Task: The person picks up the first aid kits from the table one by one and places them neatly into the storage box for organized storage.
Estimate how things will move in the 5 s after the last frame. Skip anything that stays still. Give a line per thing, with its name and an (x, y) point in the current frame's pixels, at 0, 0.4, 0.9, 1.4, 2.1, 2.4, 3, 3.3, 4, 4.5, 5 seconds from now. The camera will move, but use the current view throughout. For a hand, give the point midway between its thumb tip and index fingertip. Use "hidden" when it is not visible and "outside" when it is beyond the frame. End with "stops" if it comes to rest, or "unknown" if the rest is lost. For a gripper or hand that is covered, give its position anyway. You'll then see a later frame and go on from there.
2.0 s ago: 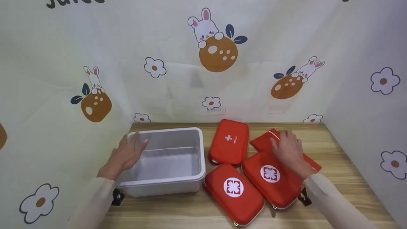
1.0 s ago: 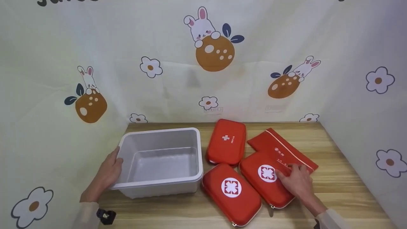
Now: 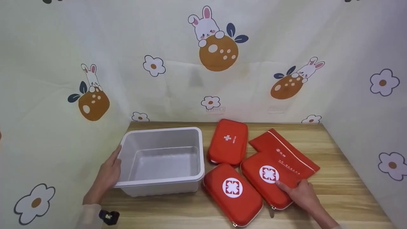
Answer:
red hard case with round white emblem: (270, 179) (271, 180) (270, 179) (271, 174) (258, 162) (250, 154) (226, 152) (214, 153) (186, 152) (171, 151) (164, 154)
right hand: (281, 181) (281, 182) (283, 182) (288, 171) (277, 156) (269, 148) (247, 145) (234, 143) (207, 141) (193, 138) (181, 141)

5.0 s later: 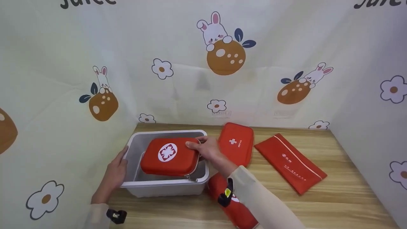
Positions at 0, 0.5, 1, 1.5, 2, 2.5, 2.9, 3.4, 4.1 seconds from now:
red hard case with round white emblem: (170, 156) (164, 162) (163, 164) (160, 166) (163, 169) stops
right hand: (187, 144) (178, 149) (176, 154) (174, 157) (180, 160) (187, 146) (210, 140) (248, 144) (291, 168)

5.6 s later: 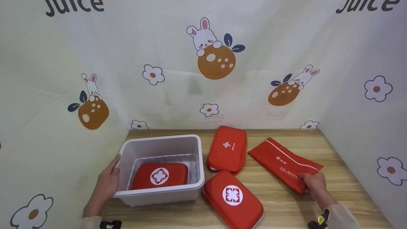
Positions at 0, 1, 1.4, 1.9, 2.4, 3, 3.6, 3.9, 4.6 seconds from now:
flat red pouch with white stripe: (284, 164) (285, 158) (285, 154) (274, 150) (257, 147) (227, 146) (207, 152) (199, 155) (182, 156)
right hand: (302, 176) (306, 161) (306, 157) (294, 153) (280, 148) (253, 145) (232, 148) (223, 149) (204, 148)

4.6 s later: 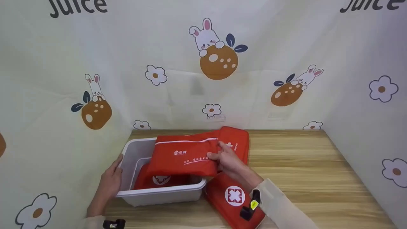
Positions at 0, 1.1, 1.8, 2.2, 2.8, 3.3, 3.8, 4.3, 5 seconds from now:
flat red pouch with white stripe: (184, 156) (164, 165) (163, 169) (165, 172) stops
right hand: (206, 148) (180, 156) (186, 155) (199, 150) (230, 159) (238, 165) (235, 169) (236, 170) (248, 163)

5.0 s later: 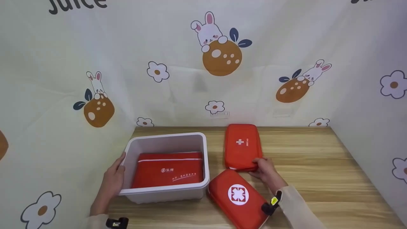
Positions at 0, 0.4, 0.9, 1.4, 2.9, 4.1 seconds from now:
red first aid kit with white cross: (243, 147) (246, 145) (244, 145) (241, 144) (200, 136) (167, 159)
right hand: (252, 161) (258, 157) (259, 154) (259, 153) (229, 141) (193, 144)

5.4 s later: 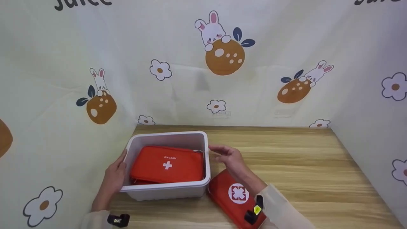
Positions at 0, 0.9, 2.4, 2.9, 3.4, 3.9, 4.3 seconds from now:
red hard case with round white emblem: (237, 198) (237, 198) (237, 191) (237, 183) (241, 175) (246, 165) (242, 158)
right hand: (210, 154) (236, 180) (250, 188) (253, 173) (260, 165) (269, 157) (264, 151)

